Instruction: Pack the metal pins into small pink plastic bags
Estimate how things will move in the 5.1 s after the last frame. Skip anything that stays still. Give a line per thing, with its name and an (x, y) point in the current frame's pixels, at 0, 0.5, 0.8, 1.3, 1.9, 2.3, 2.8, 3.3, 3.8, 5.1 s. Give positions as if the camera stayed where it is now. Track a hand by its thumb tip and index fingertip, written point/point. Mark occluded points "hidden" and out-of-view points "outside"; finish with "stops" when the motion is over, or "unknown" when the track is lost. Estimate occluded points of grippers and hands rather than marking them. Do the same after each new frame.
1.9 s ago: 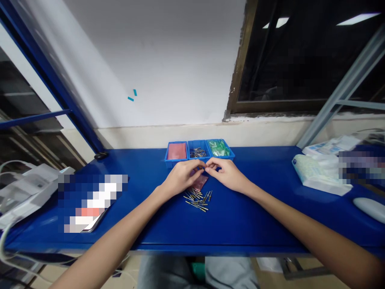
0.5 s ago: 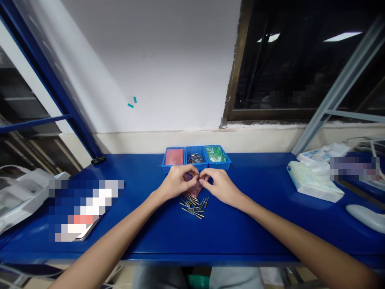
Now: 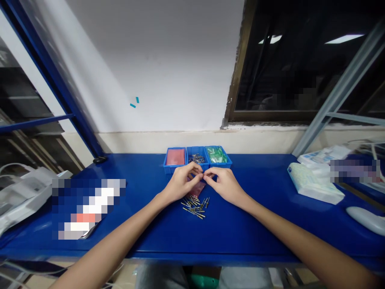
thin metal pin: hidden hidden hidden hidden hidden hidden (195, 194) (199, 175) stops
left hand: (202, 175)/(202, 172) (198, 177)/(200, 178) (197, 174)/(200, 174) (198, 178)/(201, 177) (188, 174)/(192, 174) (192, 196)/(196, 195) (190, 190)/(194, 191) (195, 174)/(197, 174) (199, 178)/(197, 179) (201, 174)/(200, 175)
right hand: (206, 176)/(203, 179) (204, 177)/(203, 183) (204, 175)/(202, 176) (203, 178)/(202, 181) (203, 158)/(202, 158) (202, 188)/(199, 192) (199, 192)/(200, 196) (204, 179)/(203, 183) (204, 177)/(203, 181) (202, 175)/(202, 181)

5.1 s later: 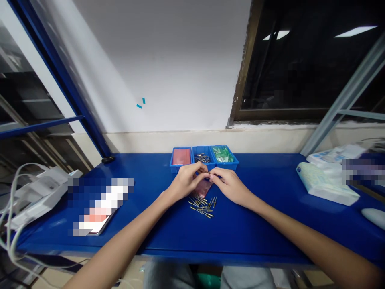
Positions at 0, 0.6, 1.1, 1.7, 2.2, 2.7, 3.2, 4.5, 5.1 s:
left hand: (208, 174)/(207, 175) (205, 175)/(211, 165) (208, 175)/(207, 176) (205, 174)/(211, 170) (207, 175)/(205, 175) (196, 170)/(200, 163) (194, 177)/(199, 179) (198, 195)/(200, 195) (203, 184)/(203, 184)
right hand: (210, 175)/(209, 181) (209, 176)/(210, 183) (210, 177)/(209, 182) (210, 175)/(210, 181) (210, 176)/(208, 179) (210, 167)/(208, 167) (203, 191)/(204, 190) (203, 193)/(206, 195) (207, 183)/(208, 187)

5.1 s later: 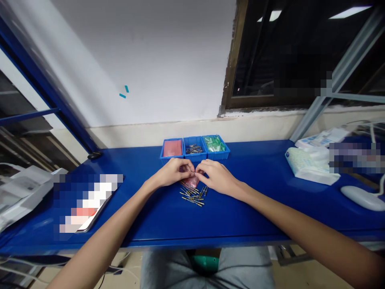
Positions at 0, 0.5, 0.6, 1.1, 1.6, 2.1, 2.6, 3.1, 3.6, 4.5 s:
thin metal pin: (195, 173) (197, 162) (198, 165) (199, 163) (196, 167) (196, 165) (198, 162) (198, 161) (197, 160) hidden
left hand: (194, 174)/(195, 174) (193, 164)/(196, 159) (194, 167)/(197, 163) (197, 165)/(199, 163) (196, 164)/(197, 162) (194, 166)/(196, 165) (197, 162)/(203, 161) (198, 164)/(199, 164) (196, 162)/(198, 160) (186, 170)/(195, 170)
right hand: (198, 173)/(200, 177) (202, 165)/(202, 170) (201, 166)/(200, 171) (199, 167)/(196, 164) (197, 167)/(198, 171) (199, 165)/(199, 169) (198, 165)/(199, 171) (202, 162)/(202, 166) (199, 163)/(198, 164) (198, 173)/(201, 173)

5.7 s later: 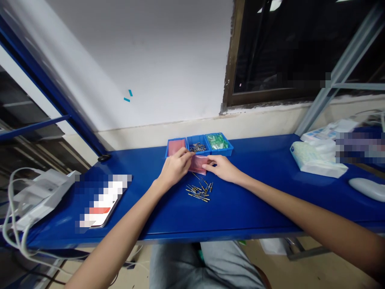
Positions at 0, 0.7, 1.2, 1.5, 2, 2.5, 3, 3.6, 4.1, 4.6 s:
small pink plastic bag: (198, 164) (198, 158) (200, 153) (200, 153) (203, 153) (203, 154) (202, 151) (204, 157) (205, 159) (208, 161)
left hand: (190, 158)/(196, 154) (189, 150)/(192, 149) (192, 154)/(192, 143) (202, 164)/(202, 151) (194, 161)/(202, 152) (196, 158)/(195, 141) (196, 157)/(196, 157) (213, 175)/(208, 151) (205, 166)/(204, 160) (197, 156)/(198, 150)
right hand: (203, 166)/(202, 166) (206, 158)/(203, 154) (207, 154)/(206, 151) (205, 154)/(205, 151) (208, 153)/(204, 155) (211, 151)/(209, 149) (209, 152)/(207, 150) (205, 158)/(206, 164) (208, 157)/(209, 146) (209, 156)/(208, 153)

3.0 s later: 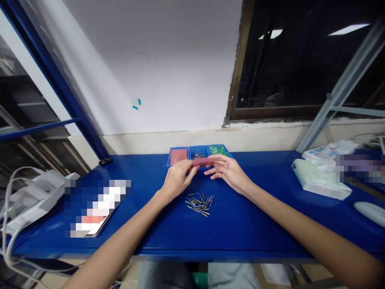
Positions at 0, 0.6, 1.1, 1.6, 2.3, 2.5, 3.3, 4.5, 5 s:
small pink plastic bag: (204, 161) (206, 169) (207, 170) (209, 172) (212, 167) (207, 160) (180, 156) (181, 157) (179, 154)
left hand: (197, 167)/(198, 167) (214, 187)/(210, 162) (206, 177)/(205, 171) (199, 166)/(200, 160) (187, 160)/(184, 163) (181, 155)/(183, 156) (174, 155)/(177, 151) (173, 154)/(178, 153) (195, 161)/(200, 159)
right hand: (211, 164)/(209, 161) (207, 169)/(207, 175) (210, 169)/(211, 157) (211, 167)/(210, 165) (215, 165)/(215, 154) (210, 159)/(211, 151) (182, 157)/(184, 150) (185, 152)/(185, 148) (200, 189)/(198, 187)

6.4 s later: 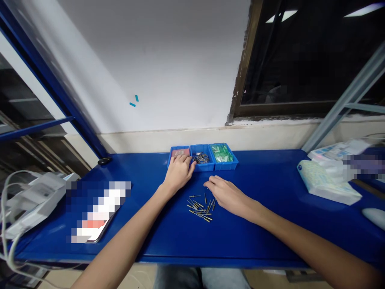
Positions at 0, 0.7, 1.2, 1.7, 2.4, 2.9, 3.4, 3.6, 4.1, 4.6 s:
left hand: (195, 162)/(194, 159) (198, 167)/(205, 165) (207, 176)/(207, 174) (208, 175)/(207, 176) (207, 173)/(208, 171) (208, 172)/(209, 171) (206, 172)/(206, 171) (203, 169)/(206, 168) (210, 175)/(213, 174) (206, 173)/(209, 173)
right hand: (216, 191)/(206, 190) (212, 188)/(209, 190) (213, 174)/(212, 176) (213, 172)/(212, 173) (211, 175)/(211, 177) (212, 173)/(210, 175) (212, 174)/(210, 178) (212, 173)/(207, 171) (211, 177)/(210, 177) (211, 171)/(209, 174)

